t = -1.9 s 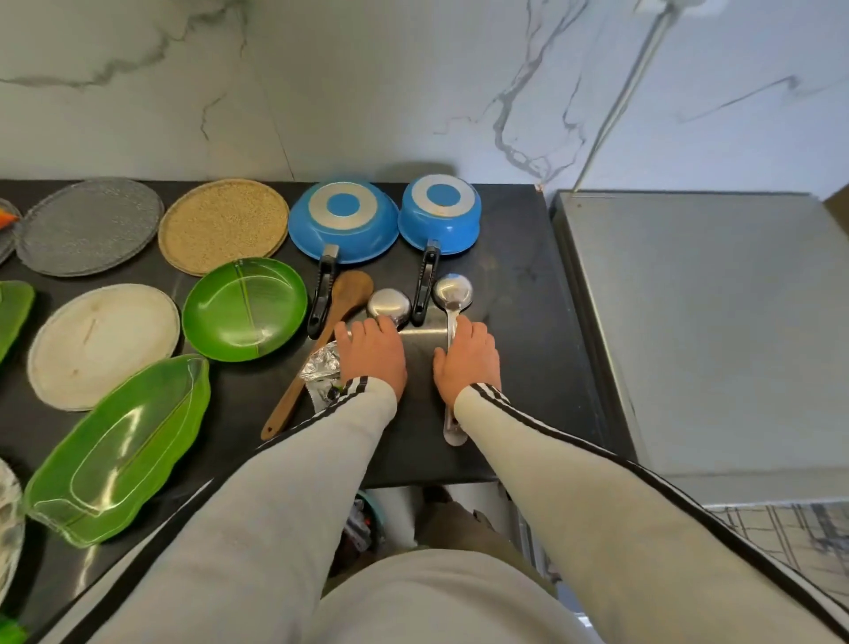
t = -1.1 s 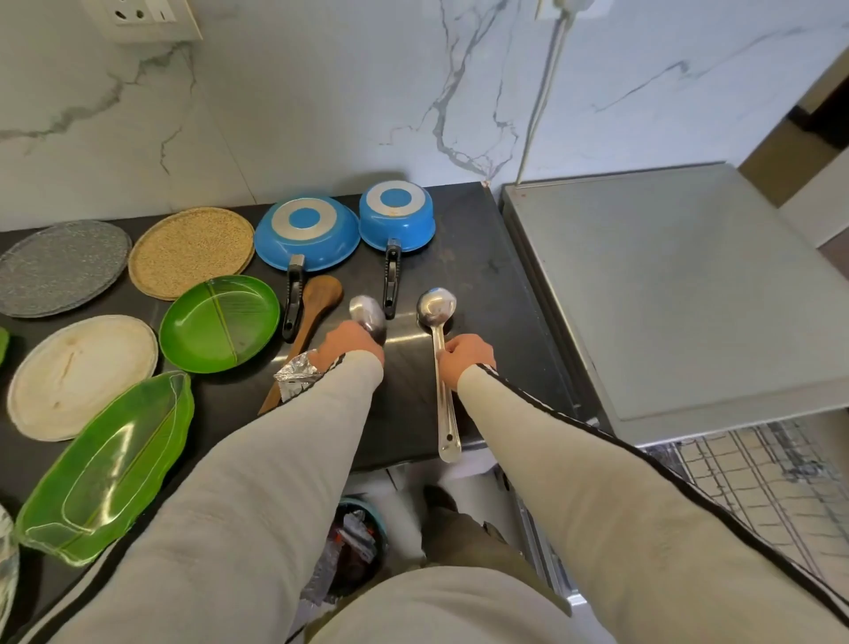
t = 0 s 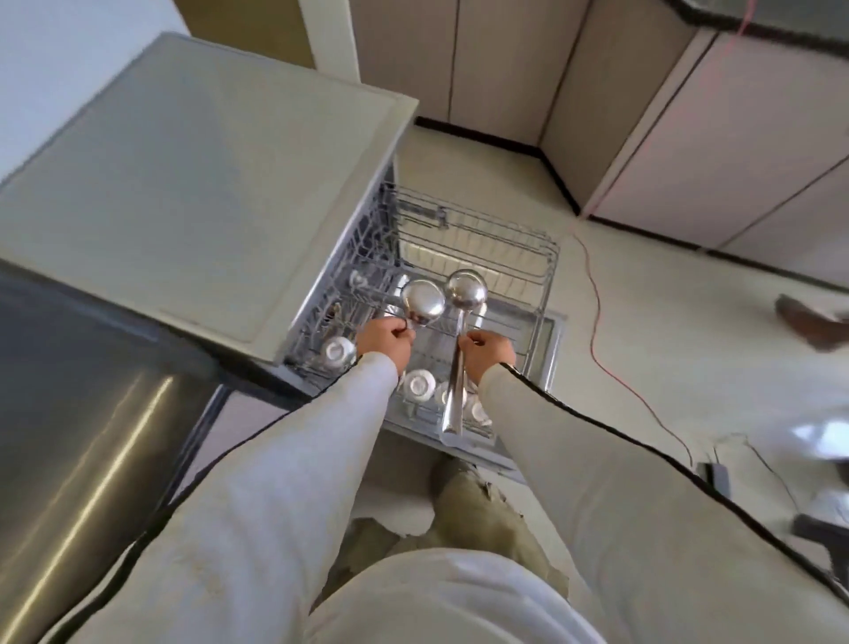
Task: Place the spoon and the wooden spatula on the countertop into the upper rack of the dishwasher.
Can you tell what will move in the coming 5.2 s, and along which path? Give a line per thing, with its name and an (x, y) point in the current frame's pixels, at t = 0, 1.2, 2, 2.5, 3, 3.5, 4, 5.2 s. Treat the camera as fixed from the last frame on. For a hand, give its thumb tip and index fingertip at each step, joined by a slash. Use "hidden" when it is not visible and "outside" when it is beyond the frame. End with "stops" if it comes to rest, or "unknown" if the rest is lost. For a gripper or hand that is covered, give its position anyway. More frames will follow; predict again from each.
long steel ladle: (460, 332) (464, 243) (417, 229) stops
steel serving spoon: (415, 316) (442, 270) (441, 267) (497, 267) (502, 263) stops
left hand: (408, 334)/(409, 335) (440, 277)/(448, 273) (452, 272)/(453, 269) (446, 291)/(450, 290) (446, 302)/(452, 299) (428, 328)/(423, 309) (299, 419)/(278, 370) outside
right hand: (465, 338)/(457, 341) (485, 247)/(470, 245) (457, 273)/(453, 273) (521, 265)/(507, 258) (513, 267)/(511, 256) (470, 310)/(463, 287) (330, 405)/(322, 368) outside

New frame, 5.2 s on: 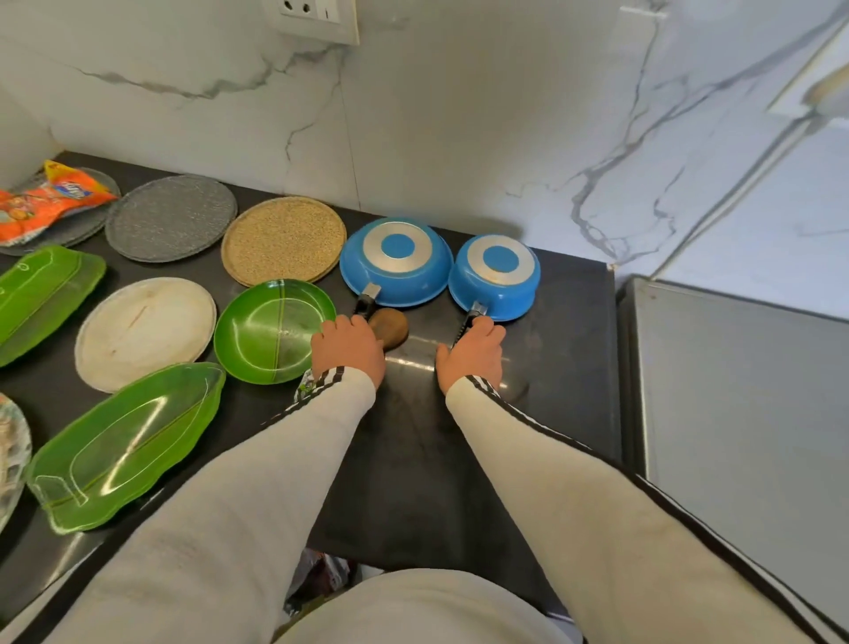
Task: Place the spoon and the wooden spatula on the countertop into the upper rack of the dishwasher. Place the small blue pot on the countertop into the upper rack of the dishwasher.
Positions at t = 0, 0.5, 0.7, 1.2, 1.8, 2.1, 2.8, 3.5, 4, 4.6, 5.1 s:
wooden spatula: (371, 335) (340, 364) (383, 351) (486, 522) outside outside outside outside stops
left hand: (379, 337)/(355, 327) (369, 355)/(366, 344) (394, 347)/(395, 338) (483, 568)/(509, 553) outside outside outside outside outside (417, 443)/(415, 392) (361, 335)/(355, 300)
right hand: (441, 344)/(476, 324) (469, 359)/(494, 344) (496, 389)/(521, 375) (511, 613)/(570, 614) outside outside outside outside outside (449, 459)/(461, 444) (455, 323)/(492, 328)

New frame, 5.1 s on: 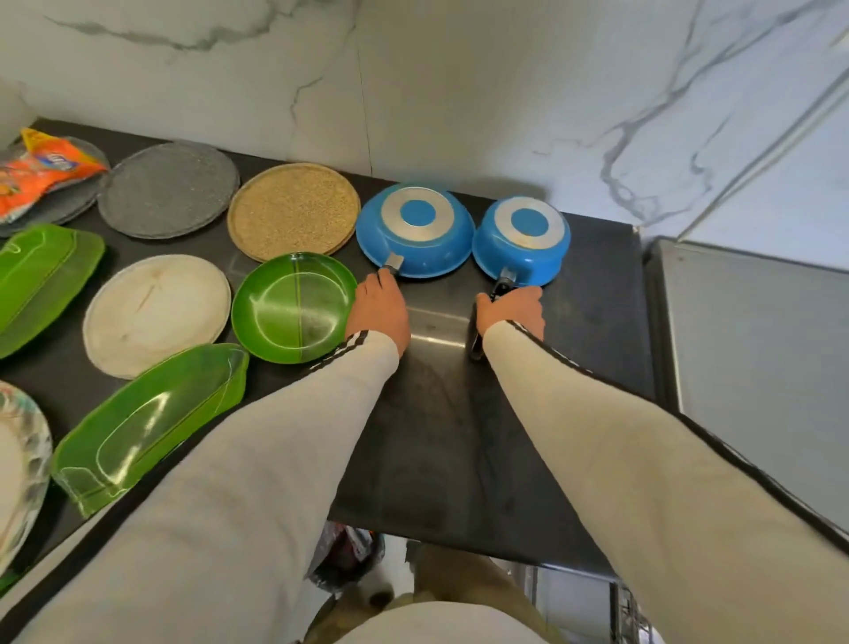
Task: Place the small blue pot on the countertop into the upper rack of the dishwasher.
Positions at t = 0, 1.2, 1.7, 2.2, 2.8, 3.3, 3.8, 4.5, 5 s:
wide blue frying pan: (415, 231) (620, 421) outside outside (705, 621) (696, 613) (717, 615) (736, 632) (736, 632)
small blue pot: (523, 240) outside outside outside outside outside outside outside outside
left hand: (388, 309)/(378, 272) (582, 629)/(576, 565) outside outside outside outside outside outside outside
right hand: (485, 293)/(522, 297) outside outside outside outside outside outside outside outside

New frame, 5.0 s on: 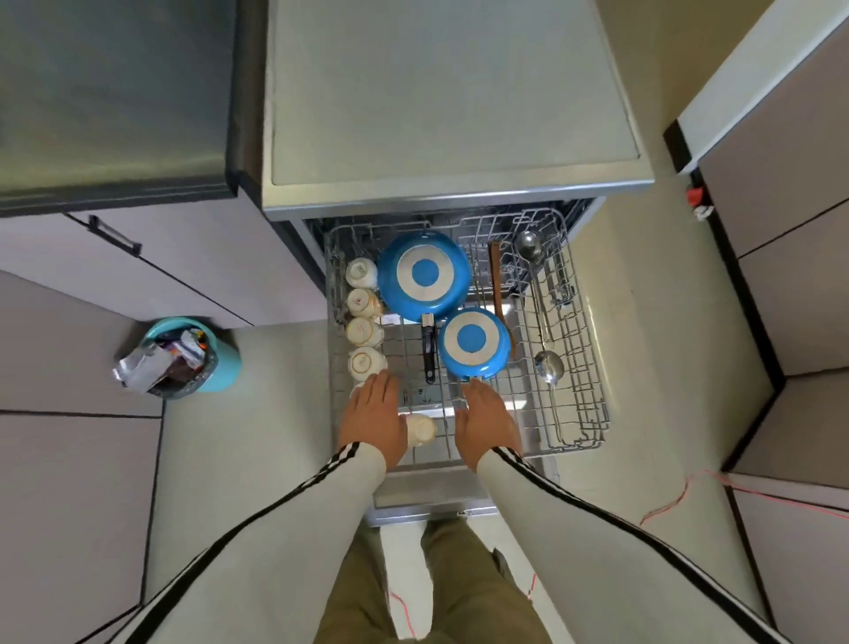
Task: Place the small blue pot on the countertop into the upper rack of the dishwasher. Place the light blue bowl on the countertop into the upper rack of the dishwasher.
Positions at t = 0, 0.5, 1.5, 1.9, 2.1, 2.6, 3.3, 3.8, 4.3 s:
crumpled foil wrapper: outside outside outside outside outside (8, 76) (8, 76) hidden hidden
left hand: (402, 411)/(391, 371) (224, 408)/(207, 365) outside outside outside outside outside outside outside
right hand: (460, 404)/(467, 381) (299, 398)/(307, 362) outside outside outside outside outside outside outside

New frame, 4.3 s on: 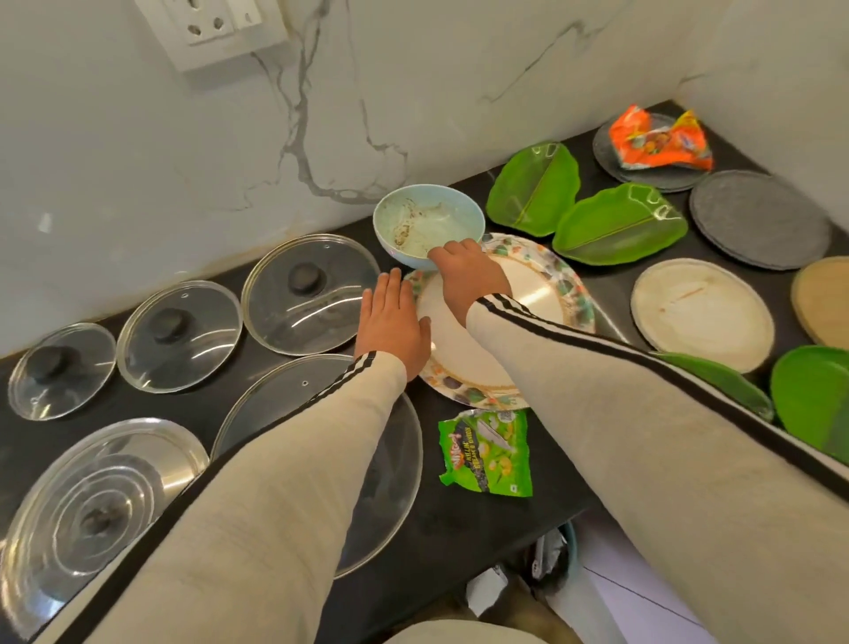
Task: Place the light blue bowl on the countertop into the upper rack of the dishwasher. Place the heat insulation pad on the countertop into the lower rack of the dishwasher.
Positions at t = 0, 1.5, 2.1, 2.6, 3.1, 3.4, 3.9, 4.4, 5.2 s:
light blue bowl: (428, 226) outside outside outside outside outside stops
left hand: (424, 313)/(404, 276) outside outside outside outside outside outside outside outside
right hand: (452, 268)/(437, 253) outside outside outside outside outside outside outside outside

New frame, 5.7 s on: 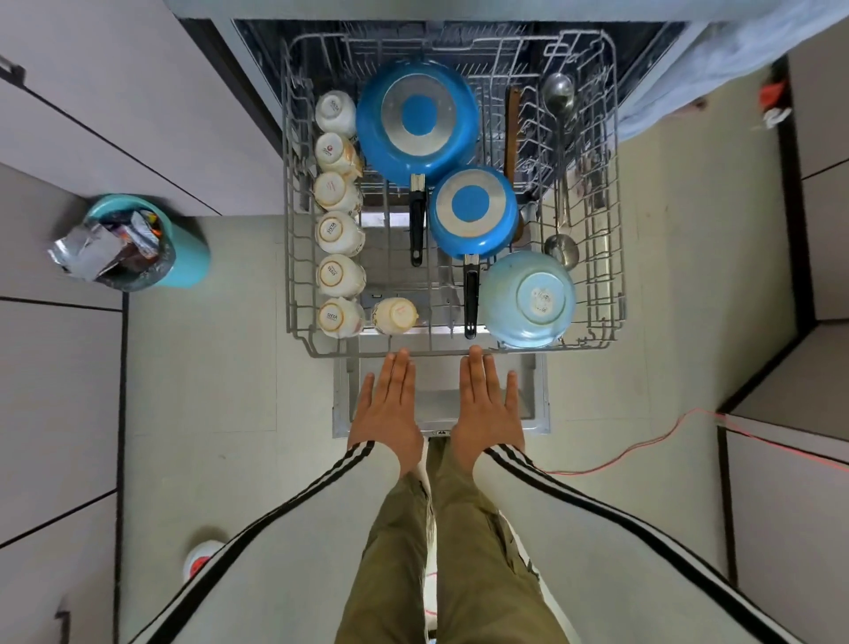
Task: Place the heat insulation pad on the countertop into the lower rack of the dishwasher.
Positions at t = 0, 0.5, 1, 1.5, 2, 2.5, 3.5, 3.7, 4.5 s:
grey wire dishwasher rack with cups: (454, 197) (450, 107) (451, 82) (443, 74) (447, 63) stops
empty wire dishwasher rack with tines: (443, 138) (443, 138) (443, 138) (443, 138) (443, 138) (439, 158) (439, 288) (440, 305) (390, 340)
left hand: (412, 423)/(400, 364) (434, 300)/(408, 238) (424, 200)/(403, 132) (412, 169)/(398, 93) (409, 217)/(408, 165) (420, 211)/(418, 167) (421, 407)/(421, 359) (428, 415)/(421, 378) (259, 494)/(223, 449)
right hand: (479, 382)/(481, 348) (464, 279)/(476, 225) (470, 220)/(486, 157) (477, 173)/(484, 113) (454, 202)/(452, 163) (456, 202)/(450, 167) (456, 399)/(454, 357) (450, 412)/(457, 376) (318, 461)/(325, 406)

